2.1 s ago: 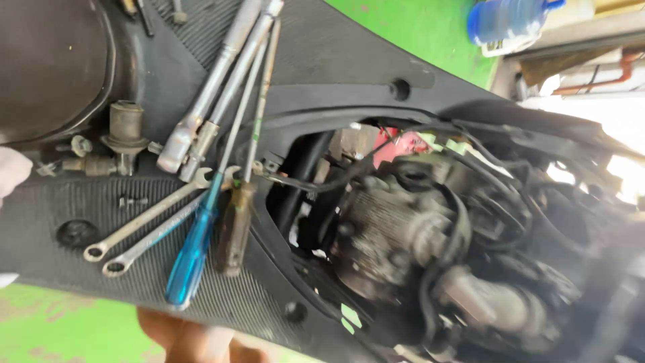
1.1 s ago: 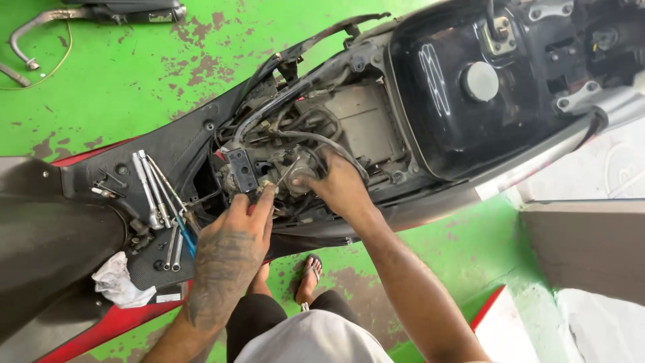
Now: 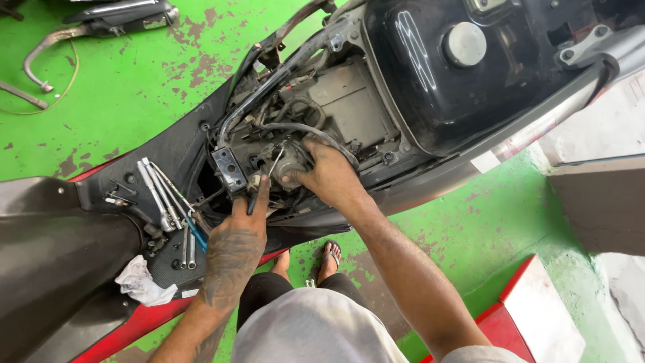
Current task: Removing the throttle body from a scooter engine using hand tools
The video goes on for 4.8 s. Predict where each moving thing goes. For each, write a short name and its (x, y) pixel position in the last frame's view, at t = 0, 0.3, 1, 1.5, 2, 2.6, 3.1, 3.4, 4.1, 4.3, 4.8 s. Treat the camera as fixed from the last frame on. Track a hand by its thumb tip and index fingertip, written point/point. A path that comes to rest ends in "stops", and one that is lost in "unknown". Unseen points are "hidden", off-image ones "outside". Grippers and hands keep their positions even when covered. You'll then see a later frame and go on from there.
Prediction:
small red-handled screwdriver: (271, 170) (272, 175) (275, 170) (275, 168) (274, 176) (278, 160) (270, 190) (191, 234) (178, 220) stops
metal throttle body with round cap: (289, 168) (288, 171) (289, 170) (288, 169) (289, 171) (290, 169) (287, 168) (288, 168) (288, 169) (295, 164) (308, 162)
left hand: (258, 214)/(263, 178) (265, 210)/(265, 182) (268, 201)/(268, 174) (269, 205)/(272, 174) (268, 190)/(273, 173) (261, 207)/(274, 171) (264, 216)/(268, 194) (196, 246)/(198, 239) (250, 211)/(221, 185) (300, 198)/(272, 140) (300, 187)/(287, 143)
right hand: (280, 174)/(298, 143) (281, 176)/(301, 142) (279, 175)/(301, 143) (277, 174)/(301, 153) (277, 172)/(301, 159) (277, 176)/(306, 166) (282, 173)/(291, 136) (288, 160)/(294, 138) (290, 146)/(296, 139) (289, 143)/(301, 138) (290, 144)/(304, 146)

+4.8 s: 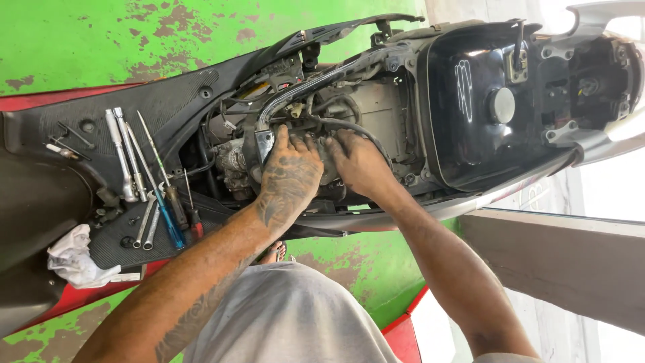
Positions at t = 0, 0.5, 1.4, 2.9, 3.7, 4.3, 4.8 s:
left hand: (307, 187)/(306, 141) (309, 184)/(310, 141) (312, 164)/(312, 150) (310, 143)/(311, 142) (320, 143)/(315, 144) (332, 178)/(315, 158) (325, 178)/(324, 146)
right hand: (326, 145)/(332, 149) (328, 149)/(335, 153) (337, 138)/(338, 150) (335, 155)/(338, 151) (333, 151)/(334, 144) (335, 157)/(338, 150) (332, 152)/(338, 157)

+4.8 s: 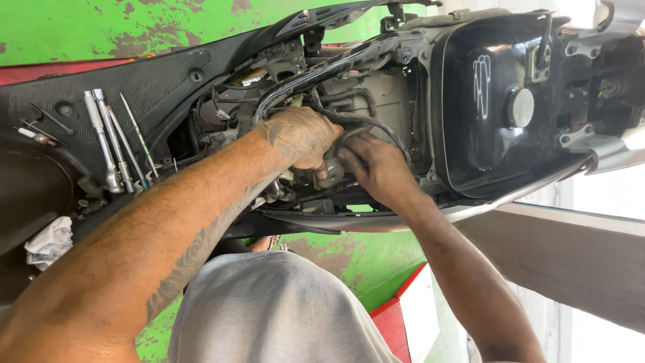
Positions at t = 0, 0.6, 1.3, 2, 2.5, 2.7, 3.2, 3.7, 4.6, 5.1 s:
small red-handled screwdriver: (175, 165) (175, 165) (175, 165) (175, 165) (175, 165) (183, 197) (187, 197) (309, 151) (305, 146) (306, 142)
left hand: (328, 176)/(327, 141) (332, 177)/(330, 140) (329, 181)/(331, 136) (328, 180)/(328, 135) (191, 156)/(183, 150) (196, 202)/(175, 213) (196, 218)/(181, 222) (297, 175)/(301, 156) (299, 152)/(289, 163) (300, 155)/(297, 154)
right hand: (337, 149)/(342, 154) (340, 150)/(348, 156) (343, 150)/(348, 152) (341, 150)/(344, 146) (325, 165)/(339, 157) (325, 163)/(345, 159) (328, 160)/(347, 158) (328, 160)/(343, 156) (328, 159)/(337, 150) (325, 162)/(335, 141)

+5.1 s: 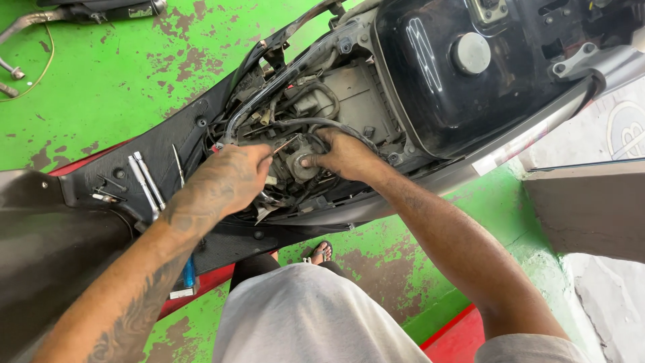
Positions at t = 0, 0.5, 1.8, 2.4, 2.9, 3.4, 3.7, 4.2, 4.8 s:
small red-handled screwdriver: (276, 150) (289, 147) (283, 181) (287, 188) (287, 172) (288, 172) (287, 175) (290, 173) (290, 170)
metal throttle body with round cap: (302, 160) (307, 164) (304, 167) (304, 170) (302, 171) (302, 172) (301, 175) (304, 178) (307, 175)
left hand: (266, 161)/(272, 162) (274, 172)/(279, 160) (282, 195)/(283, 178) (288, 201)/(288, 178) (285, 197)/(287, 172) (282, 203)/(286, 178) (284, 202)/(286, 178) (282, 205)/(289, 178) (269, 208)/(286, 175)
right hand: (301, 163)/(313, 143) (299, 167)/(317, 161) (299, 172)/(319, 158) (301, 173)/(323, 160) (301, 177)/(322, 160) (293, 179)/(315, 162) (301, 186)/(324, 162) (298, 189)/(321, 171) (300, 185)/(309, 149)

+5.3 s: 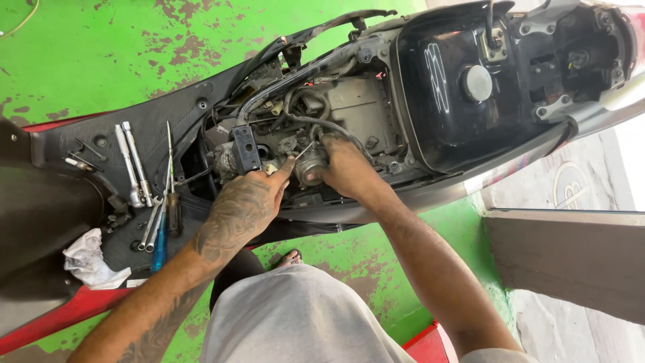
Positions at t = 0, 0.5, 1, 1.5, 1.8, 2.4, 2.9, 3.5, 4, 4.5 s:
small red-handled screwdriver: (298, 156) (298, 164) (298, 160) (302, 166) (290, 167) (301, 129) (299, 122) (295, 115) (303, 124) (290, 152)
metal throttle body with round cap: (310, 166) (311, 170) (312, 168) (315, 166) (316, 164) (317, 155) (318, 151) (318, 146) (319, 149) (311, 157)
left hand: (285, 186)/(292, 165) (279, 201)/(292, 168) (278, 195)/(293, 168) (289, 192)/(296, 172) (280, 196)/(283, 173) (329, 169)/(295, 142) (328, 158)/(298, 141) (326, 151)/(298, 139) (328, 159)/(299, 141) (312, 177)/(294, 168)
right hand: (305, 175)/(321, 150) (305, 177)/(324, 162) (310, 177)/(327, 156) (326, 150)/(328, 146) (330, 147)/(331, 142) (330, 139)/(335, 133) (326, 129)/(334, 135) (336, 136)/(340, 131) (340, 132)/(341, 132) (297, 125)/(304, 122)

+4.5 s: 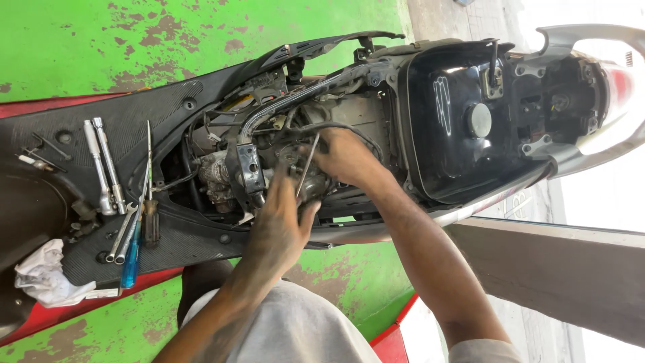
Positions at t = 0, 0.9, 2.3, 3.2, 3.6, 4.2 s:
small red-handled screwdriver: (302, 179) (143, 181) (143, 195) stops
metal throttle body with round cap: (315, 178) (308, 182) (302, 181) (295, 185) (288, 187) (300, 185)
left hand: (320, 203)/(301, 193) (149, 199)/(135, 182) (279, 168)/(269, 160) (225, 134)/(246, 138) (230, 147)/(239, 145) (274, 169)/(260, 162)
right hand: (304, 145)/(309, 141) (279, 146)/(280, 143) (291, 168)/(293, 140) (300, 169)/(293, 151) (293, 176)/(289, 159) (296, 173)/(300, 153)

